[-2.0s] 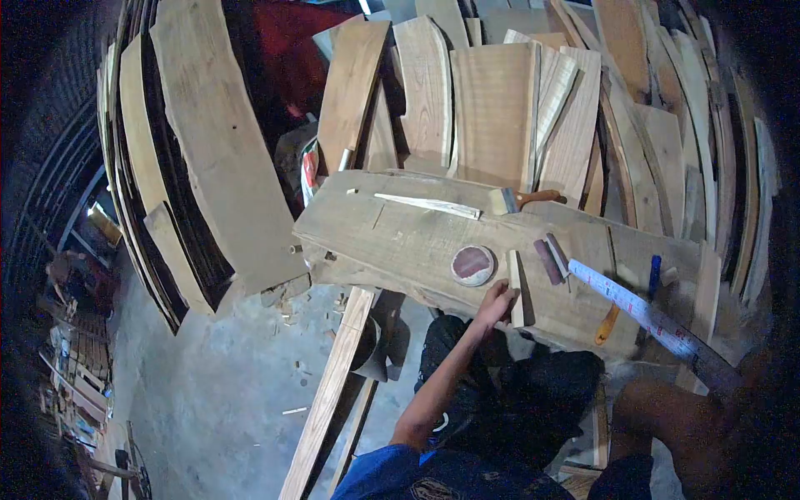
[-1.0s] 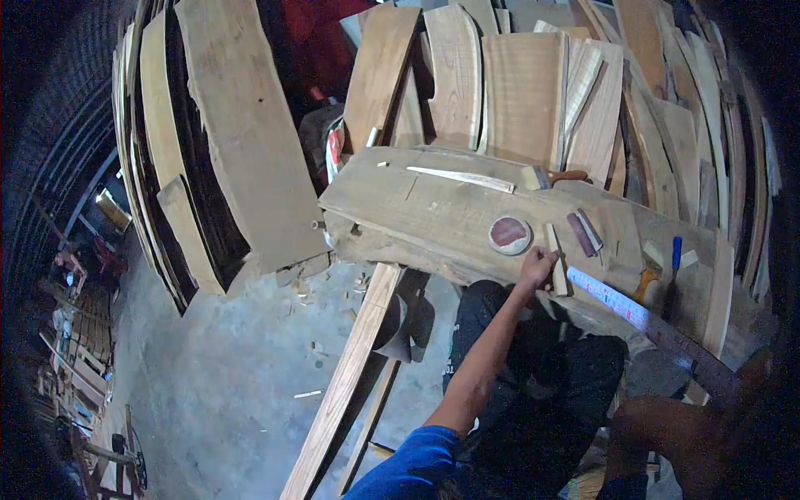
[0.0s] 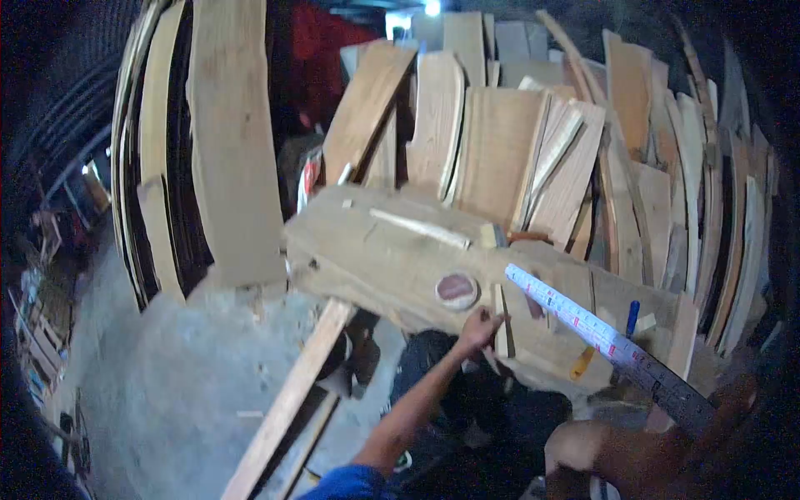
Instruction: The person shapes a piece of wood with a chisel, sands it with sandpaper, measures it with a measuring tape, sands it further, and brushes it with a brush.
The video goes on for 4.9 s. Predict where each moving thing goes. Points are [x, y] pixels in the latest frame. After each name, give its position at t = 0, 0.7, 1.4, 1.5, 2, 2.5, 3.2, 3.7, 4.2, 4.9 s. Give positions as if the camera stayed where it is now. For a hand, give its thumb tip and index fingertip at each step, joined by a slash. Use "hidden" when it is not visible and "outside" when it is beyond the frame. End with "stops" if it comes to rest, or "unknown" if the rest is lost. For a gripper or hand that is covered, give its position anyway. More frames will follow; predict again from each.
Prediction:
long metal measuring ruler: [618, 350] [604, 319] [515, 396] [459, 384] [344, 340] [354, 349] [418, 263] [413, 260] [420, 287] [468, 349]
left hand: [504, 314]/[496, 318] [506, 321]/[493, 314] [460, 428]/[450, 424] [418, 421]/[407, 419] [328, 405]/[326, 416] [342, 407]/[342, 416] [436, 341]/[443, 352] [417, 315]/[423, 326] [418, 319]/[422, 317] [449, 370]/[460, 363]
right hand: [717, 427]/[718, 410] [722, 386]/[719, 372] [577, 408]/[581, 397] [575, 423]/[579, 415] [568, 434]/[571, 426] [567, 438]/[570, 431] [628, 436]/[648, 422] [718, 403]/[738, 374] [659, 344]/[664, 323] [530, 310]/[539, 294]

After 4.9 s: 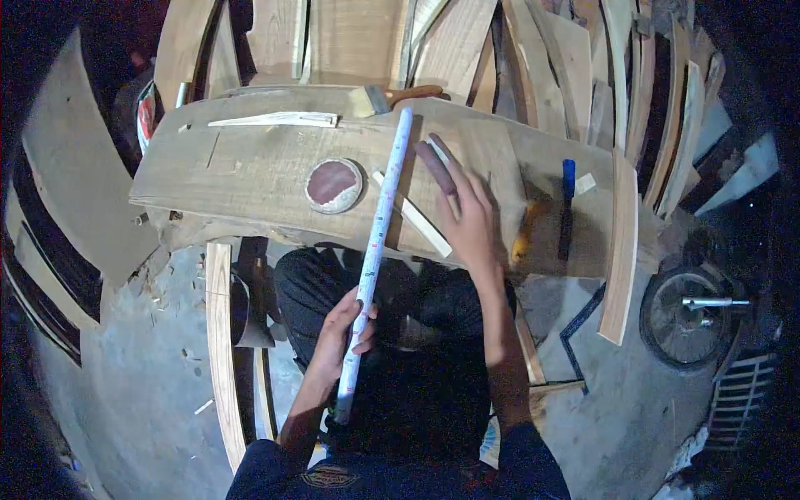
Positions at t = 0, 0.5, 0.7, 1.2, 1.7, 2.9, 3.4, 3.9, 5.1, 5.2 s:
long metal measuring ruler: [372, 260] [303, 172] [261, 151] [257, 161] stops
short flat wooden strip: [414, 215] [414, 215] [414, 215] [449, 217] [440, 297] [419, 347] [407, 340] [405, 313] [391, 200] [391, 200]
maroon sandpaper block: [439, 164] [421, 199] [430, 202] [456, 225] [432, 249] [418, 290] [411, 282] [379, 310] [457, 206] [457, 206]
left hand: [356, 304]/[368, 286] [282, 244]/[282, 225] [248, 181]/[247, 162] [421, 215]/[429, 210] [434, 282]/[442, 270] [409, 348]/[409, 323] [398, 335]/[411, 328] [391, 308]/[404, 296] [251, 345]/[238, 332] [255, 378]/[247, 369]
right hand: [443, 192]/[452, 168] [423, 221]/[417, 194] [416, 230]/[410, 204] [436, 249]/[450, 225] [442, 251]/[438, 214] [405, 308]/[404, 295] [404, 313]/[401, 275] [401, 303]/[398, 265] [558, 321]/[551, 311] [526, 362]/[531, 356]

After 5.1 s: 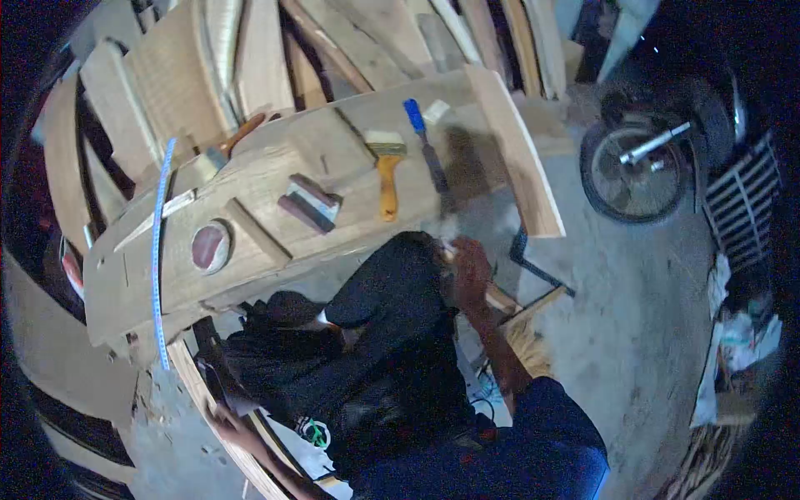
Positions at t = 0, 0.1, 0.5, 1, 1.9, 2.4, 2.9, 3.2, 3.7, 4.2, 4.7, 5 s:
short flat wooden strip: [259, 231] [259, 231] [259, 231] [259, 231] [259, 231] [259, 231] [259, 231] [259, 231] [256, 233] [275, 254] [268, 243] [268, 244]
maroon sandpaper block: [309, 204] [309, 204] [309, 204] [309, 204] [309, 204] [309, 204] [309, 204] [309, 204] [264, 202] [254, 211] [260, 251] [247, 247]
left hand: [220, 408]/[207, 403] [254, 439]/[246, 435] [314, 418]/[312, 411] [334, 379]/[328, 372] [368, 406]/[354, 401] [356, 406]/[353, 400] [323, 433]/[320, 429] [235, 472]/[231, 461] [281, 253]/[248, 255] [278, 278]/[271, 282] [273, 282]/[271, 283] [276, 287]/[272, 288]
right hand: [463, 250]/[453, 245] [474, 303]/[477, 294] [469, 358]/[469, 357] [374, 315]/[377, 317] [301, 332]/[304, 333] [371, 303]/[371, 302] [461, 263]/[460, 259] [388, 171]/[380, 162] [280, 218]/[262, 207] [266, 247]/[242, 232] [283, 271]/[238, 238] [302, 300]/[241, 268]

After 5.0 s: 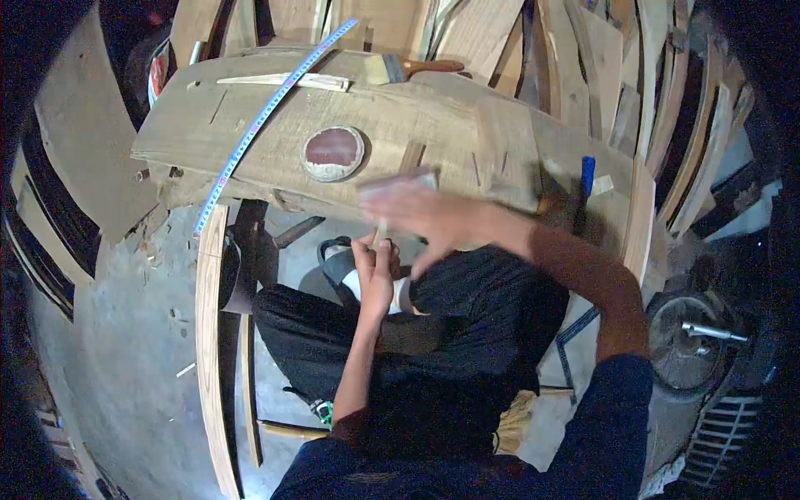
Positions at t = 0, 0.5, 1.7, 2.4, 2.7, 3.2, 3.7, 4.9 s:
short flat wooden strip: [398, 190] [392, 210] [403, 203] [399, 194] [388, 202] [393, 196] [386, 205] [322, 258]
maroon sandpaper block: [398, 187] [414, 157] [417, 177] [423, 195] [441, 145] stops
brush with brown wooden handle: [409, 67] [409, 67] [409, 67] [409, 67] [409, 67] [408, 68] [417, 122] [427, 173]
left hand: [386, 240]/[378, 236] [387, 246]/[376, 241] [402, 251]/[398, 254] [387, 241]/[400, 250] [381, 240]/[374, 222] [376, 239]/[392, 246] [346, 248]/[365, 257] [300, 318]/[304, 304]
right hand: [425, 285]/[371, 202] [397, 219]/[382, 161] [397, 242]/[364, 201] [403, 246]/[378, 207] [408, 214]/[387, 171] [434, 75]/[424, 53] [456, 124]/[447, 110] [431, 155]/[434, 155]

